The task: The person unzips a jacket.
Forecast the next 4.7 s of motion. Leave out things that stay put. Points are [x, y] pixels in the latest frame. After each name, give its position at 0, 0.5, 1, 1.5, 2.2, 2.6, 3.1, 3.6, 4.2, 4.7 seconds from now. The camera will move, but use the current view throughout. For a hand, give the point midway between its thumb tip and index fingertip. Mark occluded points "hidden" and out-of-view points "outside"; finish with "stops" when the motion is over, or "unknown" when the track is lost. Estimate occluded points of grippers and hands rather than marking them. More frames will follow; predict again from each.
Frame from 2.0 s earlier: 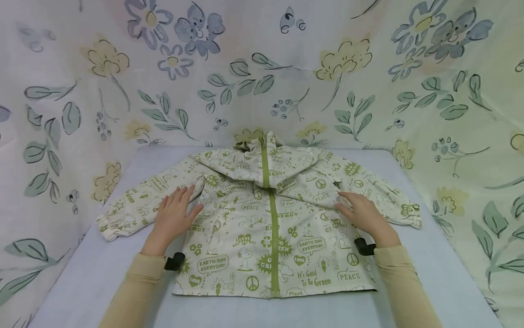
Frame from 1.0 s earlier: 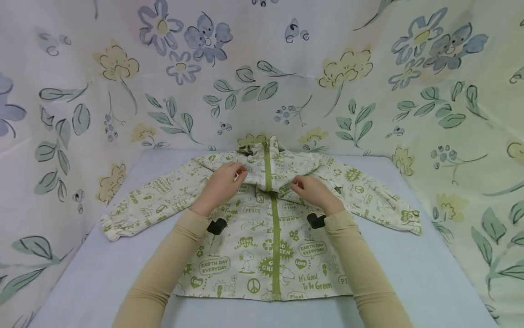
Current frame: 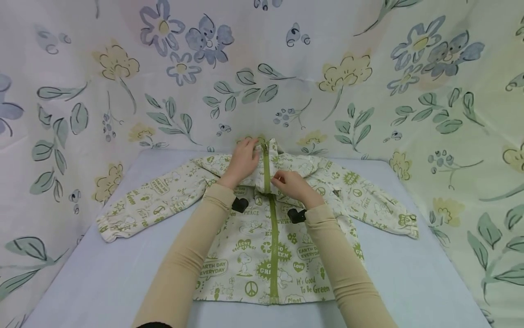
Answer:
left hand: [259, 145] [259, 151] [256, 157] [257, 157] [257, 159] [258, 156] [254, 150] [251, 147] [249, 144] [246, 141]
right hand: [271, 183] [267, 177] [262, 171] [262, 167] [263, 163] [265, 168] [266, 176] [265, 180] [265, 186] [267, 189]

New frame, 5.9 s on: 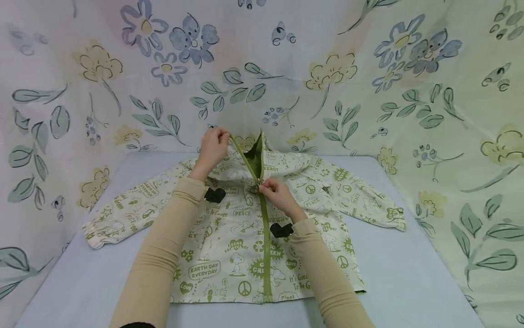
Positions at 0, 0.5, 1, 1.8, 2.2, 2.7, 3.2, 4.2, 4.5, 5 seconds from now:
left hand: [227, 135] [221, 131] [218, 131] [257, 169] [254, 169] [253, 168] [253, 167] [247, 161] [245, 160] [242, 159]
right hand: [260, 190] [262, 188] [261, 188] [264, 180] [261, 179] [260, 181] [261, 185] [263, 190] [263, 191] [264, 196]

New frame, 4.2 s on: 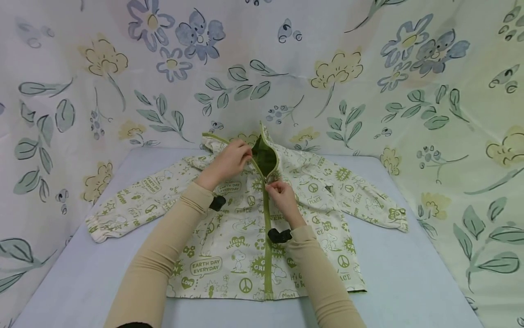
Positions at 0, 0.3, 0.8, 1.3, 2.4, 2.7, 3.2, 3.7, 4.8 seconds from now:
left hand: [250, 158] [249, 158] [246, 157] [245, 154] [243, 151] [242, 151] [238, 148] [236, 147] [231, 145]
right hand: [266, 188] [266, 189] [267, 193] [267, 199] [266, 206] [266, 207] [266, 211] [267, 215] [268, 226]

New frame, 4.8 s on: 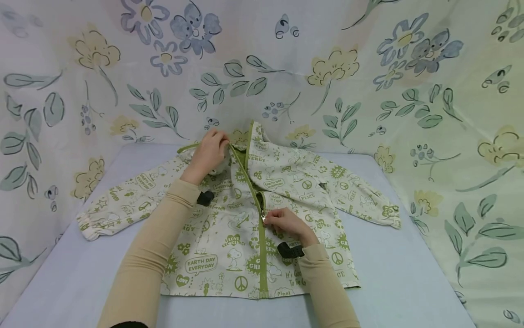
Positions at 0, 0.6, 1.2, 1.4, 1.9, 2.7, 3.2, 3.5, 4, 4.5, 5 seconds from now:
left hand: [227, 142] [232, 147] [258, 201] [257, 203] [259, 197] [257, 191] [254, 186] [252, 182] [251, 178] [250, 176] [245, 172]
right hand: [263, 224] [267, 220] [268, 221] [267, 220] [265, 222] [264, 230] [264, 231] [265, 232] [265, 233] stops

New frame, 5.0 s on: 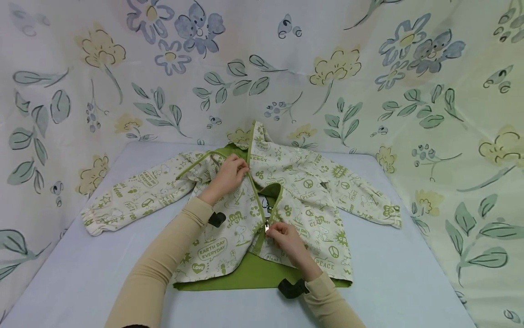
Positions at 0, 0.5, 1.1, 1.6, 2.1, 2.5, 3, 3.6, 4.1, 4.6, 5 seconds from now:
left hand: [247, 170] [245, 168] [242, 165] [239, 162] [242, 164] [273, 201] [271, 221] [267, 219] [266, 217] [265, 211] [264, 210]
right hand: [266, 234] [266, 237] [268, 238] [274, 244] [278, 245] [280, 241] [280, 242] [277, 243] [278, 242] [278, 247] [278, 251]

